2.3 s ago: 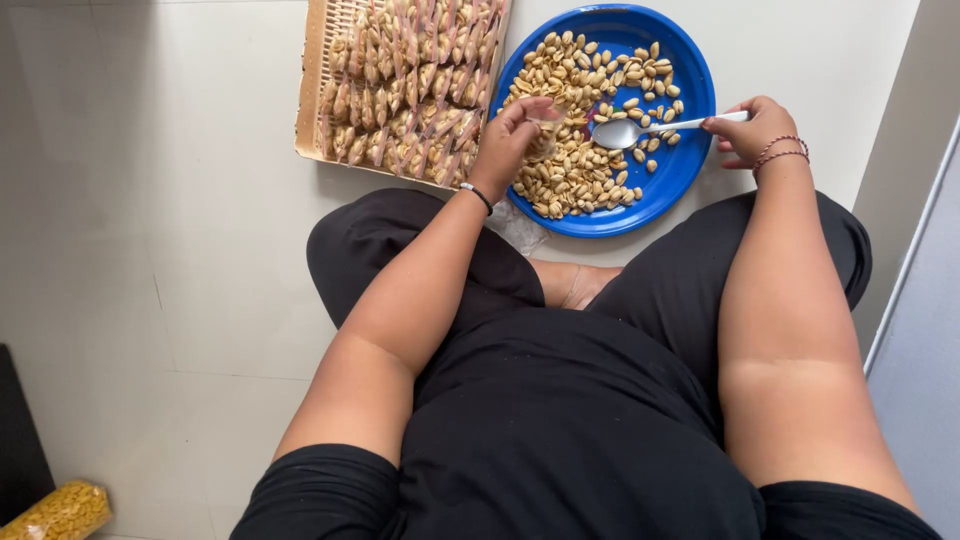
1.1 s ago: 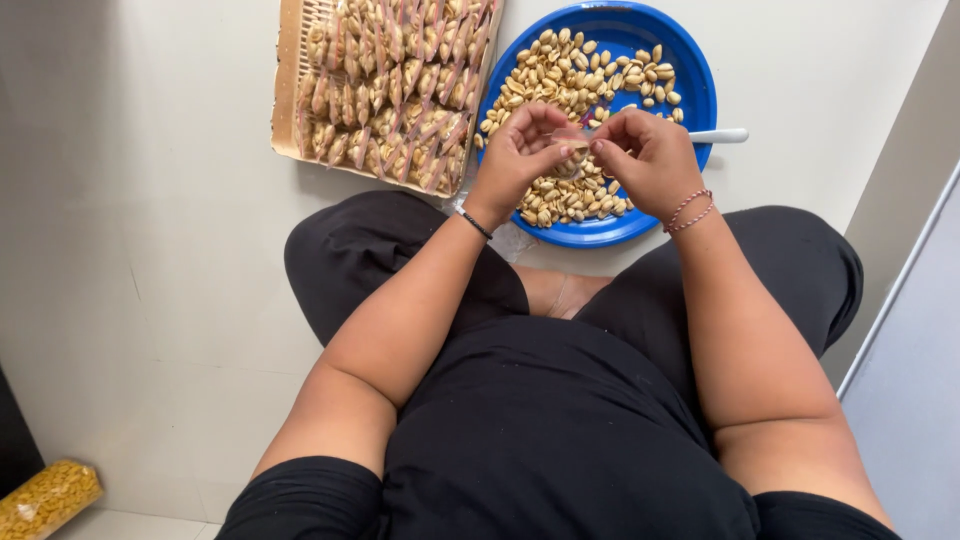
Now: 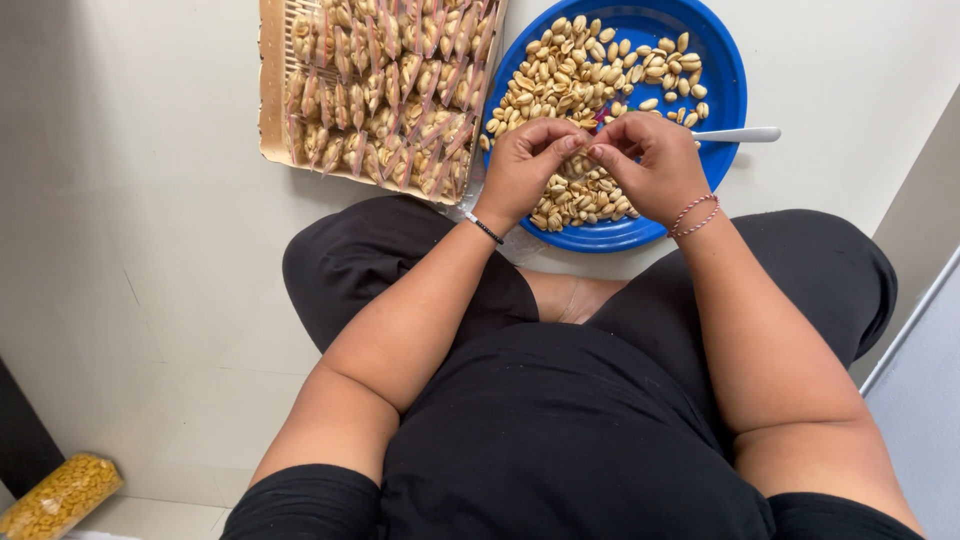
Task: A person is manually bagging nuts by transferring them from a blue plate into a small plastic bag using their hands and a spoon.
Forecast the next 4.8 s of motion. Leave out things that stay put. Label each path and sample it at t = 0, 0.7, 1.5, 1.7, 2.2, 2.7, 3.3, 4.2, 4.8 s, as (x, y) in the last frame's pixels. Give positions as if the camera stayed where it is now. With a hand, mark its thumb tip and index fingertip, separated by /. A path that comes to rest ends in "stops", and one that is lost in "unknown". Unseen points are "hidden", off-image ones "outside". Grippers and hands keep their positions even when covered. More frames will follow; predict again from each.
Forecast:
small clear zip bag of nuts: (582, 158) (581, 147) (589, 146) (598, 132) (592, 142) (586, 134) hidden hidden hidden
left hand: (580, 142)/(583, 140) (563, 153)/(598, 101) (581, 152)/(581, 151) (582, 149)/(583, 128) (578, 153)/(571, 134) (575, 142)/(567, 126) outside (502, 205)/(496, 208) (465, 198)/(461, 200)
right hand: (594, 150)/(600, 152) (585, 164)/(579, 137) (593, 161)/(596, 147) (602, 148)/(613, 132) (601, 149)/(600, 145) (596, 155)/(593, 124) (593, 176)/(587, 155) (586, 207)/(585, 191) (587, 202)/(584, 185)

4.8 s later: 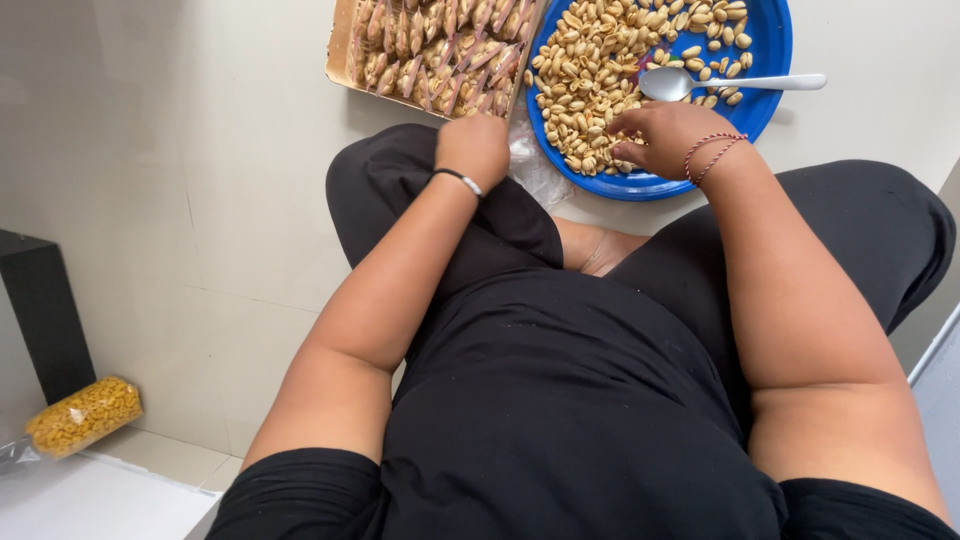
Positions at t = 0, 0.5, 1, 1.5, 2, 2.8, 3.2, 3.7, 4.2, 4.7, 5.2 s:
small clear zip bag of nuts: hidden (536, 136) (543, 119) (567, 116) (606, 72) (591, 104) (603, 78) (604, 72) (602, 98) (603, 95) (598, 102)
left hand: (492, 140)/(488, 143) (516, 120)/(518, 137) (519, 123)/(517, 136) (516, 132)/(512, 147) (526, 141)/(494, 127) (590, 79)/(591, 88) (603, 87)/(599, 89) (590, 77)/(598, 81) (593, 85)/(594, 94) (585, 91)/(572, 103) (601, 115)/(613, 52)
right hand: (617, 150)/(616, 134) (559, 140)/(558, 138) (563, 124)/(561, 119) (597, 87)/(600, 89) (646, 63)/(652, 70) (606, 83)/(608, 86) (606, 86)/(607, 77) (611, 84)/(608, 76) (610, 87)/(614, 92) (622, 83)/(635, 76) (629, 84)/(603, 86)

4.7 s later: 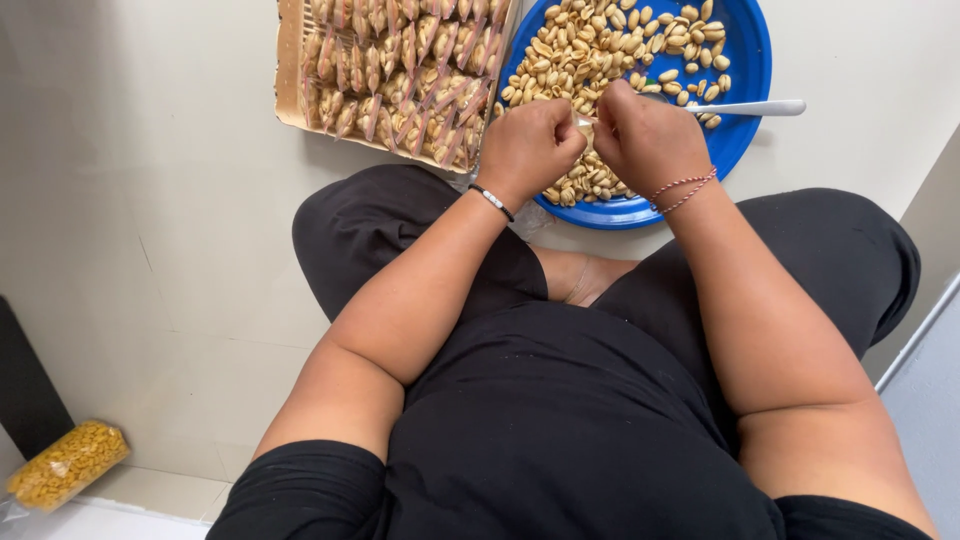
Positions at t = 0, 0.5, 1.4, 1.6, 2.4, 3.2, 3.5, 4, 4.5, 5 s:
metal spoon: (714, 108) (714, 108) (714, 108) (714, 108) (656, 128) (542, 184) (547, 158) (626, 153) (713, 86) (682, 83)
small clear zip bag of nuts: (586, 135) (581, 141) (571, 114) (517, 76) (472, 33) (489, 28) (491, 27) (518, 44) (544, 85) (550, 96)
left hand: (568, 133)/(556, 144) (584, 152)/(593, 93) (589, 123)/(589, 77) (551, 78)/(534, 25) (513, 34)/outside (529, 34)/outside (532, 34)/outside (545, 55)/outside (565, 104)/(578, 46) (565, 116)/(582, 56)
right hand: (604, 121)/(616, 116) (611, 123)/(585, 126) (601, 125)/(606, 94) (777, 78)/(837, 36) (657, 164)/(671, 140) (563, 210)/(546, 202) (562, 191)/(559, 184) (624, 179)/(626, 167) (778, 50)/(737, 70) (733, 37)/(693, 72)

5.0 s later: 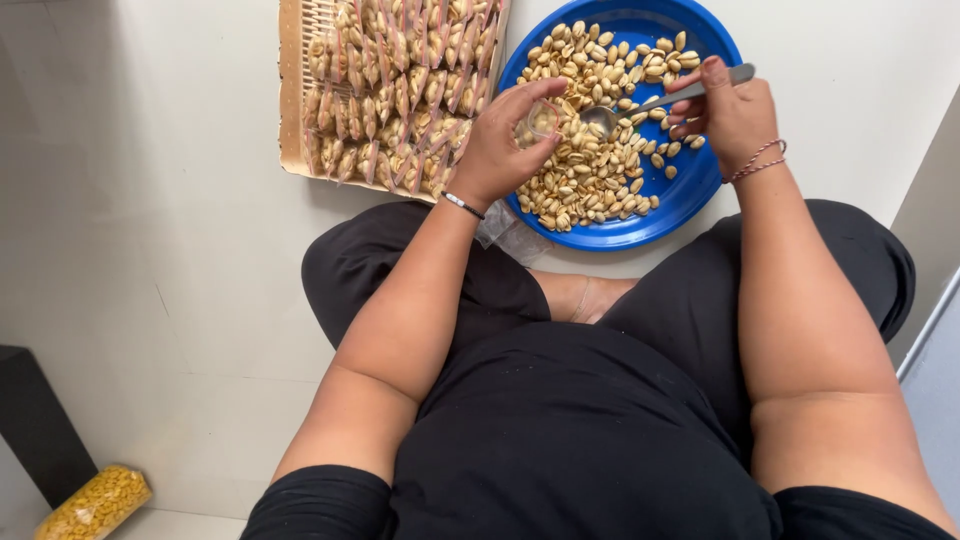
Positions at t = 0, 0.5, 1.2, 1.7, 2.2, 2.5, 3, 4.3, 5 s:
metal spoon: (666, 99) (707, 80) (641, 130) (626, 151) (719, 101) (705, 98) (718, 89) (634, 147) (698, 82)
small clear zip bag of nuts: (537, 121) (540, 123) (572, 149) (570, 151) (559, 139) (553, 129) (552, 141) stops
left hand: (553, 139)/(564, 83) (549, 135)/(559, 82) (573, 171)/(588, 123) (581, 167)/(586, 124) (569, 153)/(575, 117) (557, 146)/(565, 110) (558, 151)/(564, 115) stops
right hand: (709, 54)/(675, 88) (797, 26)/(731, 63) (640, 102)/(646, 116) (617, 150)/(642, 147) (745, 68)/(741, 90) (748, 52)/(719, 84) (787, 37)/(734, 69) (638, 145)/(646, 145) (764, 35)/(720, 66)

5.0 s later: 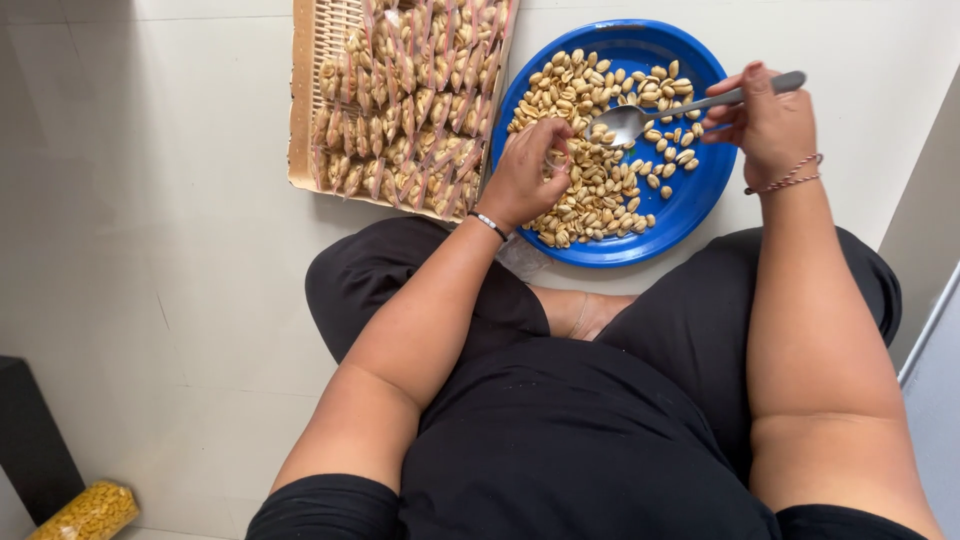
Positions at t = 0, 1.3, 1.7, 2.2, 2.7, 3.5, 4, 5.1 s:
metal spoon: (693, 105) (742, 100) (704, 105) (634, 152) (612, 168) (706, 153) (714, 134) (714, 134)
small clear zip bag of nuts: (557, 159) (551, 153) (556, 158) (558, 156) (559, 158) (549, 147) (558, 150) (590, 163)
left hand: (557, 172)/(569, 133) (557, 168)/(566, 122) (562, 173)/(570, 123) (561, 169)/(570, 124) (558, 174)/(573, 123) (554, 162)/(556, 117) (578, 167)/(554, 115) (587, 151)/(580, 122)
right hand: (754, 62)/(714, 90) (786, 53)/(763, 83) (774, 57)/(725, 87) (645, 149)/(654, 146) (610, 168)/(626, 167) (751, 113)/(741, 144) (629, 164)/(621, 143) (599, 167)/(602, 163)

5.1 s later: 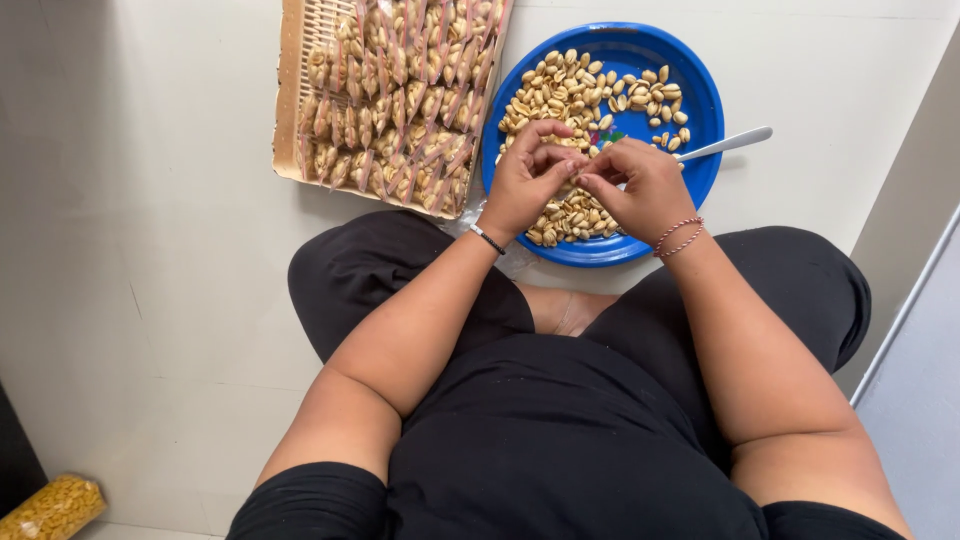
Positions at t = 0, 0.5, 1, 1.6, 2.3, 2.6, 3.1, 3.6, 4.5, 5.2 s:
small clear zip bag of nuts: (578, 174) (581, 172) (582, 168) (582, 167) (583, 157) (584, 148) (583, 147) (576, 157) (577, 163) hidden
left hand: (574, 162)/(568, 133) (575, 163)/(563, 131) (574, 162)/(562, 131) (573, 166)/(566, 128) (590, 177)/(588, 143) (566, 164)/(583, 123) (580, 165)/(573, 142) (580, 177)/(581, 143) (580, 172)/(577, 158) (321, 18)/(307, 21)
right hand: (586, 178)/(589, 175) (597, 178)/(601, 172) (600, 177)/(602, 174) (597, 167)/(602, 171) (596, 148)/(606, 151) (614, 146)/(620, 129) (579, 180)/(585, 161) (585, 179)/(602, 160) (601, 151)/(596, 152) (573, 188)/(568, 181)

